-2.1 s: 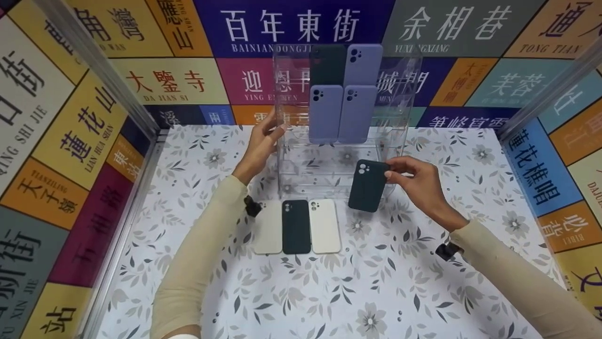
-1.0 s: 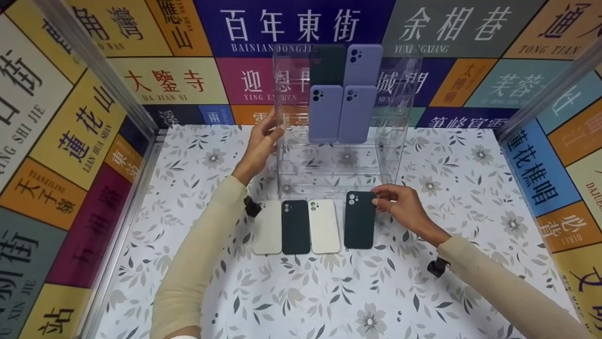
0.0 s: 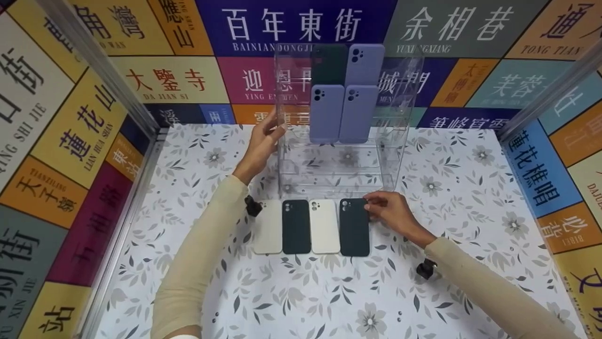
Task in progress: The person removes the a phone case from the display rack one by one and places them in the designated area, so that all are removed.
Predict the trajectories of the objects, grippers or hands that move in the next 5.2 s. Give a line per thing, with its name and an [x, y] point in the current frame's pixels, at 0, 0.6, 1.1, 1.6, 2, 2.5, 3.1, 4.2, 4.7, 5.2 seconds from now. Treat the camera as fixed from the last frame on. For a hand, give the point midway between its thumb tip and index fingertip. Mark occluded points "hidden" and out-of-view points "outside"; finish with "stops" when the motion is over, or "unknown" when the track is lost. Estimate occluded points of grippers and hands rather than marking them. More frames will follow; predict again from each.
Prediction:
right hand: [369, 198] [367, 198] [367, 198] [369, 200] [378, 185] [399, 153] [404, 124] [385, 91] stops

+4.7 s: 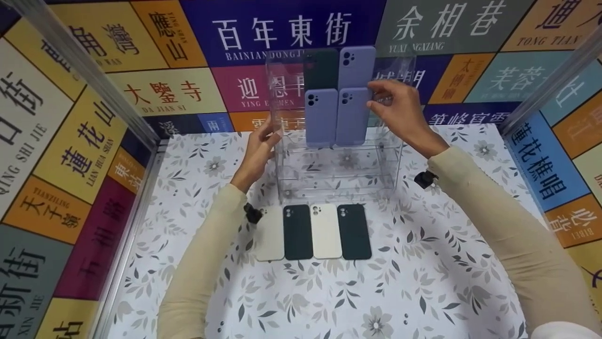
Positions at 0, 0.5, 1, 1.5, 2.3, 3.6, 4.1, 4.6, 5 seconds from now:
purple phone case: [353, 116] [357, 116] [367, 113] [376, 131] [387, 164] [397, 213] [390, 224] [385, 229] [384, 231]
right hand: [372, 91] [377, 93] [392, 91] [401, 111] [413, 143] [420, 188] [408, 196] [399, 200] [396, 202]

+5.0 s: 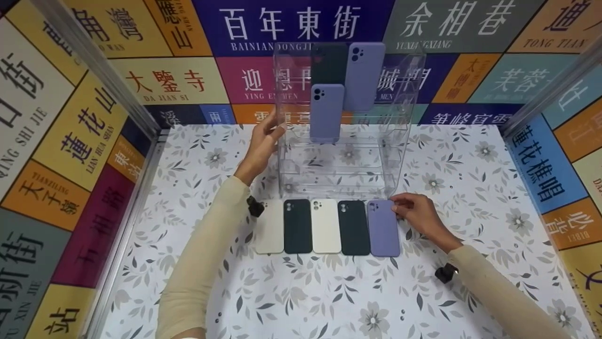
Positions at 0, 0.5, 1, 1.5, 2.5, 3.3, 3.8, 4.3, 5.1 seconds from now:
right hand: [397, 199] [395, 200] [404, 187] [413, 159] [389, 122] [367, 103] [354, 95] [349, 86] [347, 90]

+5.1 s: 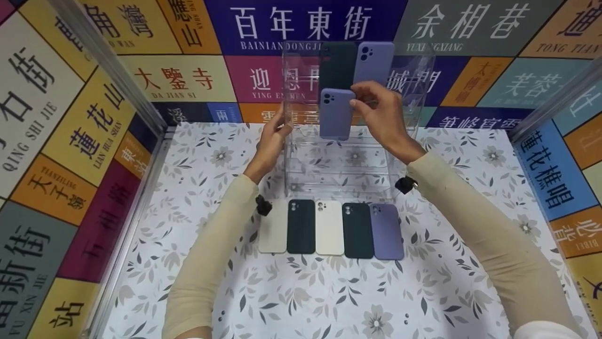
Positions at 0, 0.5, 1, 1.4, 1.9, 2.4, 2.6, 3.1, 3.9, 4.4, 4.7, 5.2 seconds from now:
purple phone case: [337, 114] [360, 112] [384, 125] [393, 141] [400, 160] [407, 179] [411, 186] [423, 202] [422, 224] [418, 231] stops
right hand: [356, 91] [387, 90] [412, 105] [423, 121] [428, 140] [434, 158] [438, 166] [449, 181] [441, 196] [432, 202] stops

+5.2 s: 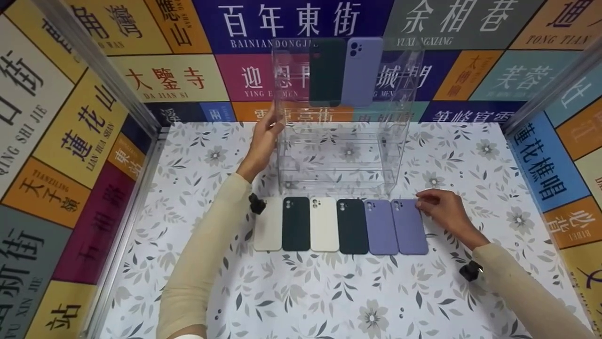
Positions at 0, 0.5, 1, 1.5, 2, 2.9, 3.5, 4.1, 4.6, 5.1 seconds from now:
purple phone case: [362, 72] [362, 72] [362, 72] [362, 72] [362, 72] [362, 72] [363, 72] [370, 67] [393, 66] [411, 94]
right hand: [422, 195] [432, 165] [437, 128] [425, 106] [408, 92] [391, 49] [383, 38] [395, 40] [425, 38] [442, 70]

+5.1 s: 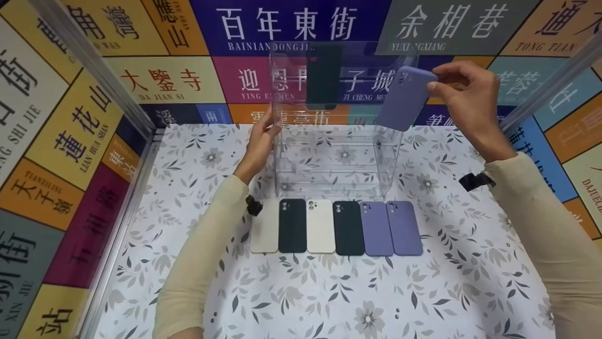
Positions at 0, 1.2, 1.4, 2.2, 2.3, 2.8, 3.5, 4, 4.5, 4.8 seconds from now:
cream phone case: [264, 226] [264, 226] [264, 226] [264, 226] [264, 226] [264, 226] [264, 226] [264, 226] [254, 227] [248, 227]
dark green phone case: [293, 226] [293, 226] [293, 226] [293, 226] [293, 226] [293, 226] [293, 226] [293, 226] [282, 226] [276, 226]
cream phone case: [320, 226] [320, 226] [320, 226] [320, 226] [320, 226] [320, 226] [320, 226] [320, 226] [310, 226] [304, 227]
dark green phone case: [348, 228] [348, 228] [348, 228] [348, 228] [348, 228] [348, 228] [348, 228] [348, 228] [338, 229] [332, 229]
purple phone case: [376, 228] [376, 228] [376, 228] [376, 228] [376, 228] [376, 228] [376, 228] [376, 228] [367, 230] [361, 230]
purple phone case: [404, 228] [404, 228] [404, 228] [404, 228] [404, 228] [404, 228] [404, 228] [404, 228] [395, 230] [388, 231]
purple phone case: [406, 98] [455, 160] [458, 172] [447, 210] [445, 213] [435, 224] [433, 228] [431, 230] [423, 231] [416, 232]
right hand: [437, 74] [484, 135] [485, 147] [466, 182] [463, 185] [450, 194] [441, 199] [439, 200] [432, 202] [427, 203]

